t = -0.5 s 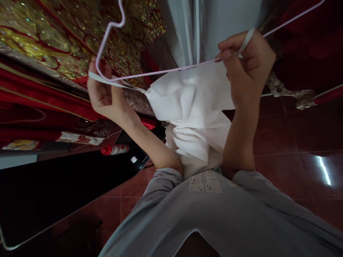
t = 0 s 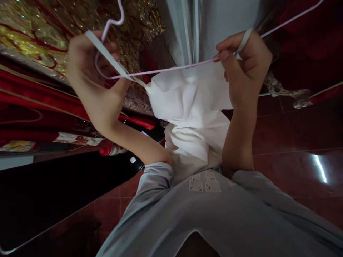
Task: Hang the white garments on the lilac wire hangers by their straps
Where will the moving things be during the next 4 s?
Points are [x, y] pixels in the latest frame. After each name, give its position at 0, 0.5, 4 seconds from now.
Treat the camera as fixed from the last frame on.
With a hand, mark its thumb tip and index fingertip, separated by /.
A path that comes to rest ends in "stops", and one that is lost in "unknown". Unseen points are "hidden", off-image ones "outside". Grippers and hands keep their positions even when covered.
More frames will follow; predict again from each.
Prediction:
left hand: [127, 79]/[89, 47] [127, 57]/[111, 25] [140, 70]/[150, 72]
right hand: [223, 53]/[219, 51] [221, 59]/[216, 54] [229, 46]/[221, 30]

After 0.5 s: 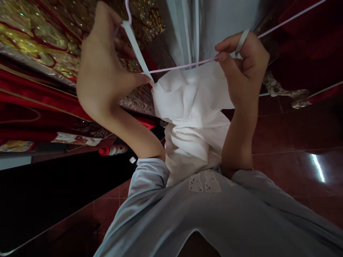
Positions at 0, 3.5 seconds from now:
left hand: [127, 56]/[112, 24] [140, 70]/[151, 71]
right hand: [222, 59]/[216, 54] [230, 45]/[222, 29]

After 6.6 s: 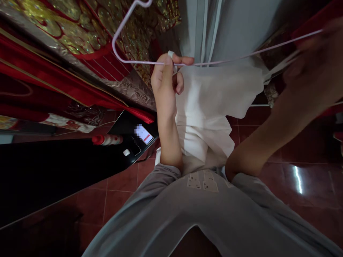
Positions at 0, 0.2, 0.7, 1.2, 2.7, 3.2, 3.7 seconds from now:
lilac wire hanger: [217, 63] [219, 63] [220, 62] [220, 61] [224, 59] [224, 61] [226, 61]
left hand: [165, 57]/[178, 68] [167, 59]/[177, 68] [132, 71]/[141, 53] [144, 53]/[119, 34] [134, 63]/[138, 62] [132, 62]/[136, 63] [132, 63]/[139, 64]

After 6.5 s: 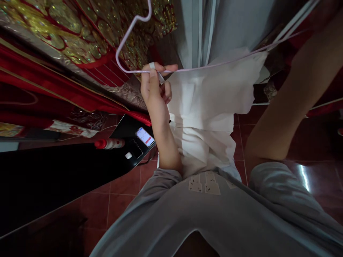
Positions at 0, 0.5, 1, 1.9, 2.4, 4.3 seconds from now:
left hand: [152, 67]/[162, 75] [150, 65]/[160, 73] [152, 68]/[165, 75] [142, 60]/[131, 38] [137, 45]/[135, 39] [145, 63]/[160, 72]

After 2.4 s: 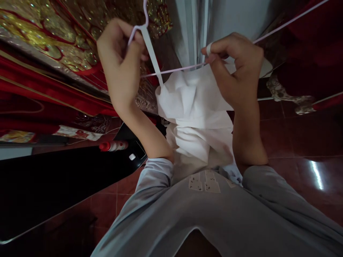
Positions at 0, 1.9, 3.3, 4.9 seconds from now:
left hand: [130, 49]/[127, 44] [139, 67]/[154, 75] [138, 67]/[152, 65] [142, 69]/[153, 76]
right hand: [213, 59]/[204, 64] [270, 15]/[262, 3] [197, 81]/[192, 62] unknown

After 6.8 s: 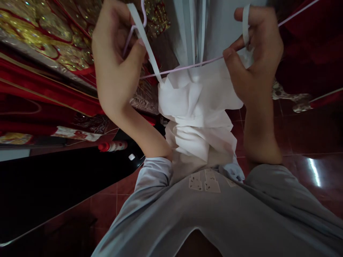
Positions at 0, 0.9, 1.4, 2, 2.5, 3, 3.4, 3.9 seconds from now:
lilac wire hanger: [212, 60] [205, 56] [210, 57] [212, 57] [205, 58] [203, 64] stops
left hand: [86, 28]/[72, 17] [149, 61]/[161, 68] [152, 61]/[161, 71] [147, 65]/[160, 71] [154, 62]/[165, 71] [162, 75]/[163, 77] [78, 19]/outside [118, 76]/[119, 62]
right hand: [231, 59]/[234, 22] [272, 35]/outside unknown

